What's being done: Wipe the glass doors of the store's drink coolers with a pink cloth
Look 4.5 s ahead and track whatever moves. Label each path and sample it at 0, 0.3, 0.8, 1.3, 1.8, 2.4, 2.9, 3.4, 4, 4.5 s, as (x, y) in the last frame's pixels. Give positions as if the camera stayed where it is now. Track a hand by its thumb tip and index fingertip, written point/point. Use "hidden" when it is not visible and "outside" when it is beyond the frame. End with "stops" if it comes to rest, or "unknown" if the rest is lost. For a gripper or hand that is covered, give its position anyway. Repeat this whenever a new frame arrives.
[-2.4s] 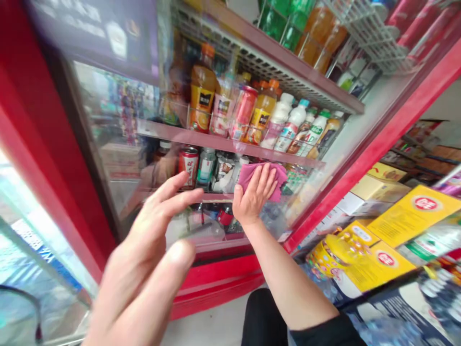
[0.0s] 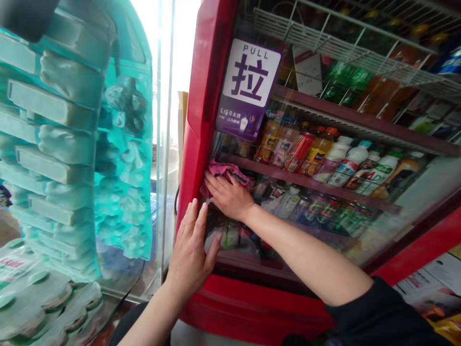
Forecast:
pink cloth: (226, 180) (219, 203) (315, 198) (221, 182) (319, 213) (294, 204) (354, 221) (336, 234) (389, 231) (335, 243)
left hand: (217, 236)/(207, 205) (218, 239)/(209, 208) (230, 239)/(222, 208) (224, 237)/(218, 206) (258, 237)/(253, 206) (265, 241)/(260, 208) (305, 253)/(300, 218) (313, 260)/(303, 221) (319, 267)/(308, 228) (302, 261)/(297, 226)
right hand: (211, 197)/(202, 180) (211, 227)/(195, 218) (290, 210)/(298, 190) (212, 205)/(198, 189) (300, 228)/(299, 208) (277, 215)/(280, 194) (333, 224)/(346, 207) (317, 230)/(335, 221) (367, 225)/(390, 219) (318, 236)/(341, 235)

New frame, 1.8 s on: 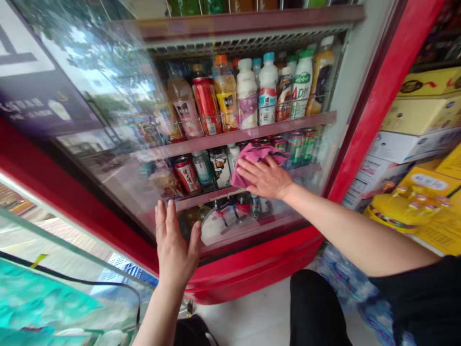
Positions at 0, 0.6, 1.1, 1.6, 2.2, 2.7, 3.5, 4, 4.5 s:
pink cloth: (257, 163) (227, 170) (293, 152) (283, 173) (326, 144) (288, 181) (277, 179) (174, 202) (194, 210)
left hand: (198, 224)/(171, 201) (208, 224)/(180, 198) (251, 213)/(231, 183) (255, 217)/(230, 186) (267, 217)/(245, 187) (253, 219)/(234, 192) (189, 236)/(156, 218) (152, 265)/(109, 253) unknown
right hand: (249, 187)/(236, 170) (214, 191)/(203, 169) (275, 167)/(281, 143) (265, 181)/(278, 162) (306, 150)/(324, 131) (271, 183)/(290, 171) (262, 191)/(271, 171) (166, 226)/(145, 212) (196, 230)/(175, 230)

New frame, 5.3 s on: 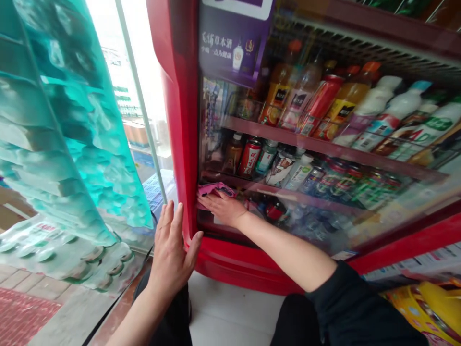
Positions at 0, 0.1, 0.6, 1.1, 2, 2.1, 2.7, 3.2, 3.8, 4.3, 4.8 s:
pink cloth: (215, 192) (228, 194) (275, 207) (215, 208) (208, 223) (207, 225) (298, 242) (372, 233) (323, 248) (274, 236) hidden
left hand: (200, 233)/(183, 204) (209, 234)/(195, 205) (212, 241)/(200, 214) (215, 241)/(208, 216) (212, 250)/(204, 224) (212, 250)/(205, 225) (229, 251)/(225, 226) (266, 255)/(261, 224) unknown
right hand: (211, 208)/(197, 201) (224, 210)/(208, 204) (271, 221)/(257, 212) (214, 223)/(197, 216) (208, 232)/(192, 228) (208, 234)/(192, 233) (298, 250)/(279, 244) (357, 228)/(387, 229) (329, 246)/(335, 245) (281, 235)/(279, 237) unknown

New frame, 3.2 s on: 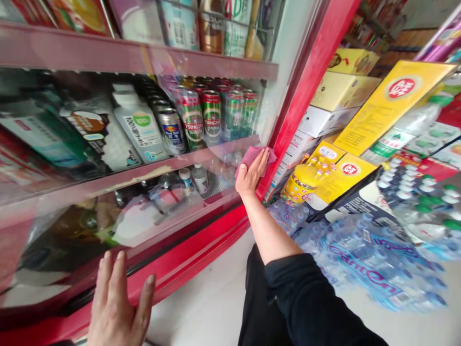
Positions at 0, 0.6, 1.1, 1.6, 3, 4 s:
pink cloth: (255, 161) (237, 195) (191, 220) hidden outside outside
right hand: (244, 164)/(263, 149) (238, 191)/(245, 184) (194, 215)/(199, 214) unknown

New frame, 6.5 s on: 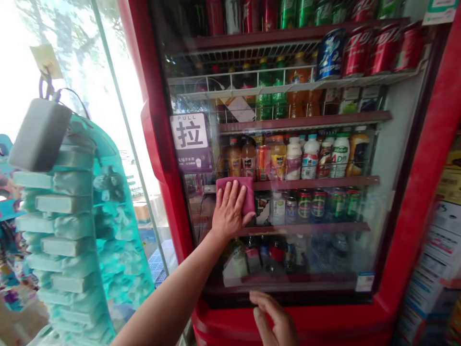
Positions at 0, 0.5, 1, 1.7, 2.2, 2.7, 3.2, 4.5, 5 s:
pink cloth: (236, 195) (226, 187) (220, 184) (287, 175) (233, 178) (290, 176) (255, 176) (263, 165) (220, 153)
left hand: (252, 213)/(242, 187) (248, 204)/(232, 178) (244, 202)/(228, 175) (298, 191)/(298, 168) (251, 201)/(241, 170) (301, 199)/(302, 168) (265, 195)/(261, 165) (268, 183)/(267, 152) (232, 173)/(224, 140)
right hand: (260, 301)/(252, 292) (279, 227)/(276, 204) (283, 213)/(273, 194) (307, 205)/(294, 187) (257, 205)/(243, 192) (312, 205)/(299, 186) (266, 205)/(258, 183) (268, 196)/(264, 169) (232, 180)/(221, 159)

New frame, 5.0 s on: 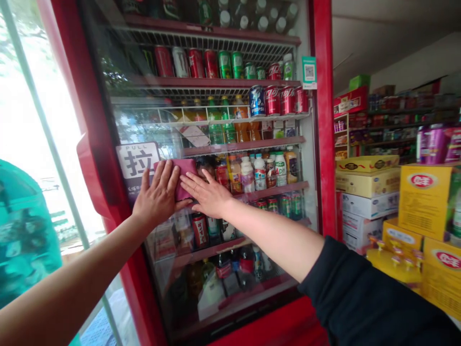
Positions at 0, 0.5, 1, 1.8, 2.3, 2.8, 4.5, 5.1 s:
pink cloth: (176, 179) (199, 173) (226, 164) (259, 157) (279, 154) (294, 156) (293, 178) (290, 173)
left hand: (190, 197)/(179, 167) (213, 190)/(202, 161) (240, 182)/(230, 154) (271, 173)/(265, 147) (290, 168)/(286, 143) (305, 171)/(301, 146) (242, 256)/(230, 229) (220, 251)/(206, 223)
right hand: (191, 203)/(179, 185) (211, 197)/(202, 176) (237, 190)/(228, 168) (268, 183)/(262, 160) (286, 178)/(281, 155) (301, 179)/(296, 158) (276, 180)/(289, 164) (275, 182)/(282, 163)

